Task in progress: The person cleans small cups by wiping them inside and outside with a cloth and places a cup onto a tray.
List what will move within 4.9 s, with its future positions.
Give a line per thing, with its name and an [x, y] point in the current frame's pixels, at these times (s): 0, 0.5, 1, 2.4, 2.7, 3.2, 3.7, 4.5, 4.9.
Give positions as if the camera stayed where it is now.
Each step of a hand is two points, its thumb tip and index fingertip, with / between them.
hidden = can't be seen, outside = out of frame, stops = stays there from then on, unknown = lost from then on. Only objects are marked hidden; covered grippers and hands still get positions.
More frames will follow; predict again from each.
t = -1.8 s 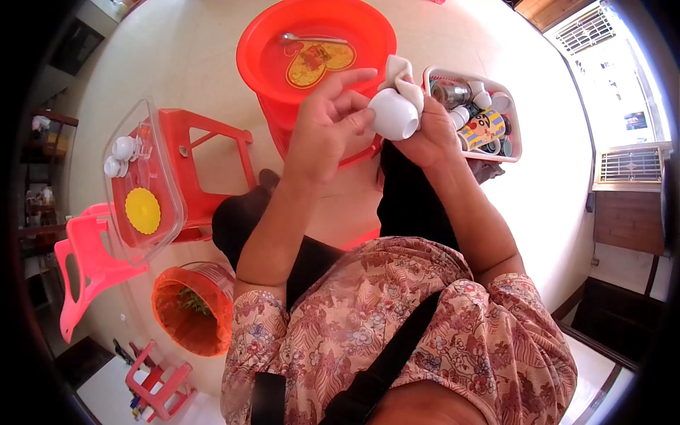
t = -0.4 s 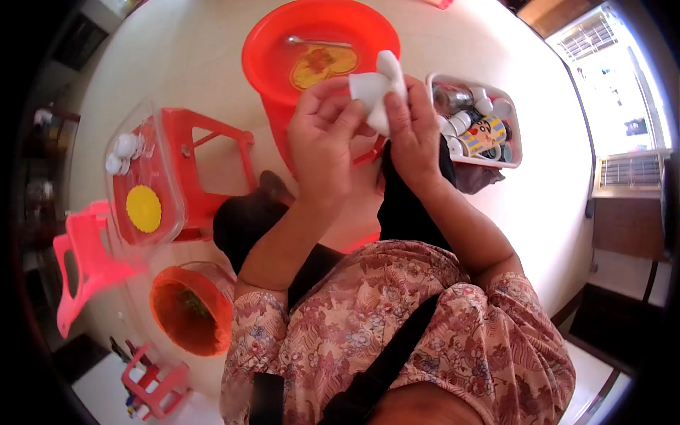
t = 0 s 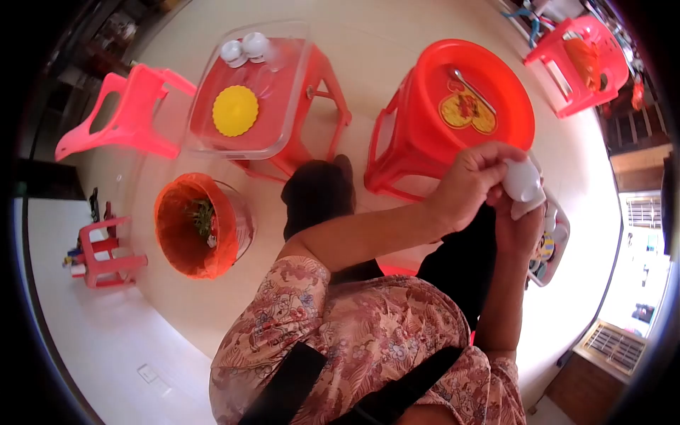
small white cup: [521, 178] [517, 176] [270, 54] [226, 75] stops
small white cup with printed motif: hidden hidden hidden [517, 220] [517, 220] hidden hidden [534, 232] [565, 236]
white cloth: [528, 204] [535, 192] [527, 192] [495, 239] [523, 273] [531, 296] [538, 297] [548, 304] [542, 298]
left hand: [506, 171]/[520, 152] [520, 201]/[525, 152] [286, 54]/[266, 41] [428, 111]/[437, 97] [531, 219]/[539, 212] [516, 218]/[519, 217] [515, 221]/[520, 219] [523, 238]/[533, 222] [565, 231]/[563, 227]
right hand: [531, 183]/[519, 165] [518, 189]/[532, 177] [544, 187]/[521, 176] [510, 233]/[488, 234] [538, 270]/[517, 261] [540, 297]/[533, 281] [545, 296]/[543, 280] [554, 302]/[556, 286] [551, 296]/[545, 278]

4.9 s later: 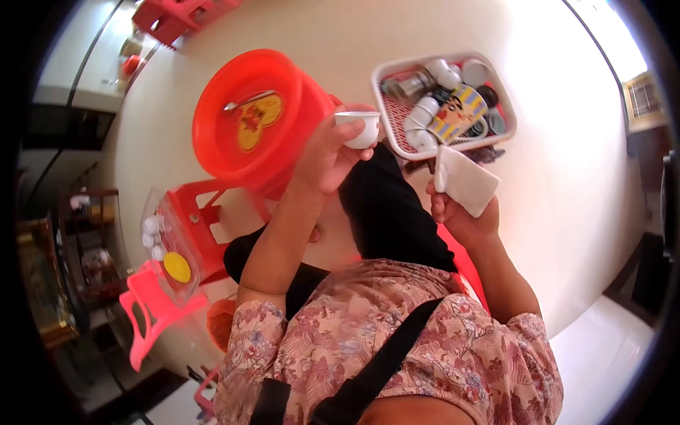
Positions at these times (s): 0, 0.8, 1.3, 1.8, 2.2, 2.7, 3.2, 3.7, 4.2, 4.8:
small white cup with printed motif: [359, 129] [186, 151] [185, 155] [183, 158] [182, 162] stops
white cloth: [465, 181] [268, 108] [246, 135] [259, 135] [245, 100] [226, 94] [232, 93] [238, 92] [214, 111] [193, 152]
left hand: [358, 121]/[372, 110] [176, 154]/[188, 134] [175, 155]/[187, 138] [176, 156]/[186, 144] [175, 160]/[184, 147] [173, 161]/[184, 146] [174, 161]/[185, 146] [176, 160]/[186, 145] [174, 159]/[185, 143] [176, 165]/[194, 142]
right hand: [480, 165]/[441, 161] [274, 83]/[244, 110] [238, 132]/[232, 111] [256, 137]/[241, 127] [236, 95]/[238, 101] [214, 96]/[224, 98] [211, 79]/[227, 90] [220, 82]/[232, 92] [205, 110]/[205, 95] [184, 146]/[189, 142]

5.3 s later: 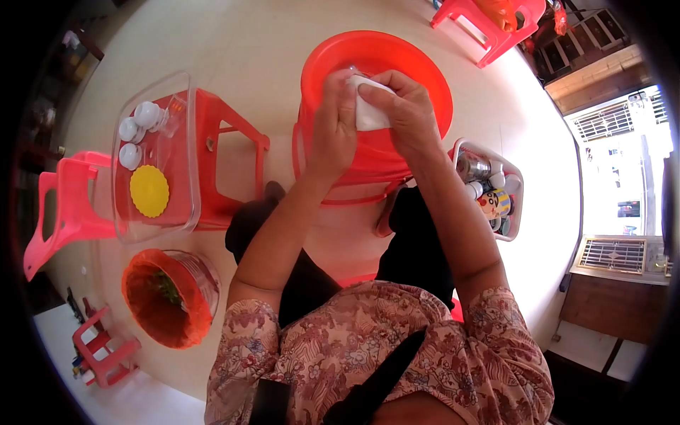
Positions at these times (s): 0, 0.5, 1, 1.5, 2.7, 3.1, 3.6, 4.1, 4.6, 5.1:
small white cup with printed motif: [358, 93] [357, 99] [358, 104] [361, 103] [364, 100] [360, 105] [358, 98] [362, 100] [365, 109] [369, 100]
white cloth: [373, 104] [371, 116] [380, 118] [390, 111] [375, 114] [382, 119] [372, 116] [377, 118] [382, 132] [380, 123]
left hand: [346, 86]/[358, 79] [337, 82]/[363, 82] [344, 83]/[365, 85] [342, 85]/[364, 82] [357, 92]/[367, 89] [338, 84]/[363, 89] [352, 90]/[361, 79] [342, 89]/[367, 78] [342, 90]/[375, 85] [365, 103]/[373, 77]
right hand: [367, 91]/[363, 87] [364, 113]/[371, 95] [377, 115]/[375, 92] [396, 99]/[389, 82] [377, 98]/[369, 91] [389, 109]/[375, 89] [376, 98]/[365, 95] [383, 102]/[370, 95] [385, 126]/[374, 109] [381, 104]/[377, 110]

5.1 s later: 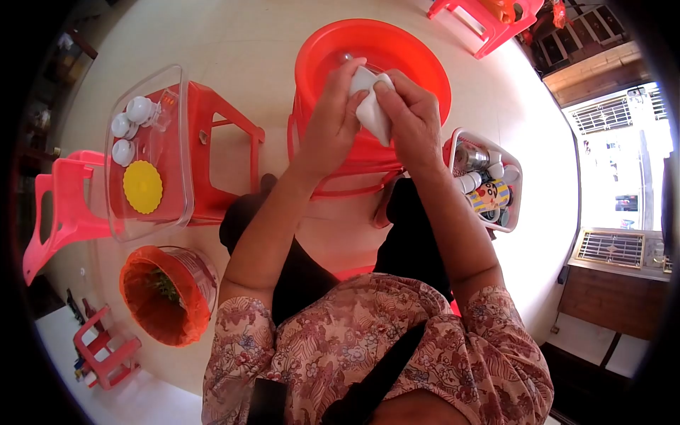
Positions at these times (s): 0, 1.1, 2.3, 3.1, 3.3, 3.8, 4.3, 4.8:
small white cup with printed motif: [364, 86] [362, 87] [358, 85] [362, 90] [366, 91] [373, 104] [373, 93] [377, 108]
white cloth: [376, 110] [378, 116] [370, 113] [370, 112] [371, 123] [387, 137] [390, 129] [391, 142]
left hand: [361, 90]/[368, 63] [330, 76]/[366, 68] [332, 75]/[361, 68] [360, 105]/[365, 69] [361, 106]/[364, 73] [343, 86]/[377, 88] [378, 110]/[370, 69] [356, 96]/[382, 88]
right hand: [378, 91]/[374, 96] [384, 101]/[373, 89] [375, 100]/[370, 87] [373, 95]/[379, 104] [374, 111]/[380, 106] [389, 127]/[386, 110] [393, 110]/[385, 98] [396, 131]/[390, 113]

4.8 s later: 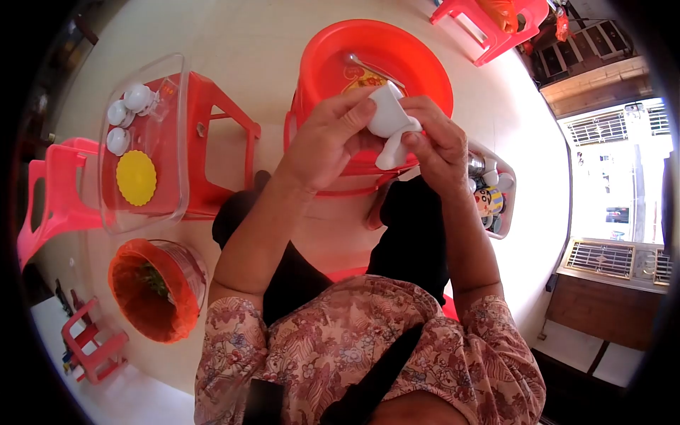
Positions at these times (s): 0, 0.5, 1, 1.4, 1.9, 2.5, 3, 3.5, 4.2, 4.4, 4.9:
white cloth: [396, 146] [396, 137] [393, 143] [404, 138] [397, 152] [406, 138] [397, 140] [404, 146] [413, 137] [402, 144] [403, 135]
left hand: [366, 97]/[391, 91] [386, 112]/[382, 74] [377, 112]/[387, 98] [382, 126]/[372, 74] [383, 126]/[388, 94] [386, 129]/[381, 82] [383, 131]/[383, 80] [383, 123]/[386, 86] [388, 130]/[384, 85] [387, 129]/[391, 95] [386, 128]/[387, 87]
right hand: [402, 135]/[397, 117] [402, 117]/[392, 108] [401, 127]/[390, 116] [406, 110]/[391, 100] [405, 127]/[388, 118] [410, 115]/[394, 108] [404, 118]/[387, 111] [418, 121]/[396, 109] [420, 110]/[398, 110] [414, 121]/[397, 105] [414, 111]/[392, 109]

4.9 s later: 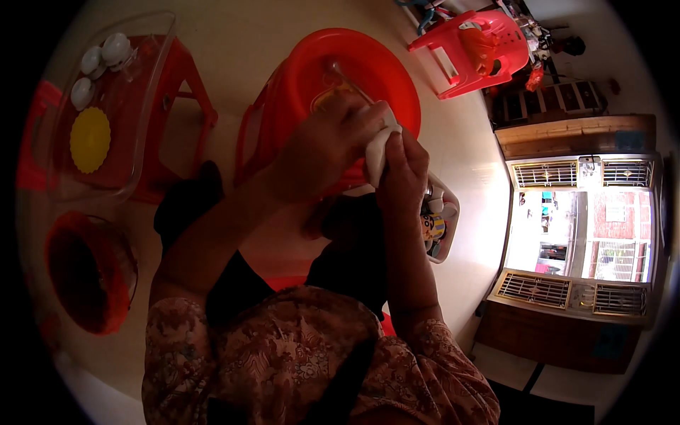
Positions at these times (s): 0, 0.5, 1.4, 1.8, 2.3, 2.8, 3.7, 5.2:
small white cup with printed motif: [380, 120] [369, 128] [375, 157] [377, 141] [378, 145] [379, 142] [374, 147] [376, 107]
white cloth: [378, 152] [368, 169] [369, 193] [380, 172] [374, 182] [374, 171] [392, 169] [387, 122]
left hand: [368, 143]/[382, 105] [367, 150]/[379, 102] [363, 174]/[390, 133] [367, 161]/[391, 133] [377, 169]/[390, 120] [364, 162]/[387, 125] [378, 172]/[384, 124] [365, 142]/[383, 125]
right hand: [396, 132]/[373, 125] [381, 149]/[368, 139] [383, 177]/[374, 155] [387, 152]/[378, 152] [388, 170]/[381, 152] [392, 149]/[373, 150] [399, 148]/[379, 140] [395, 90]/[374, 95]

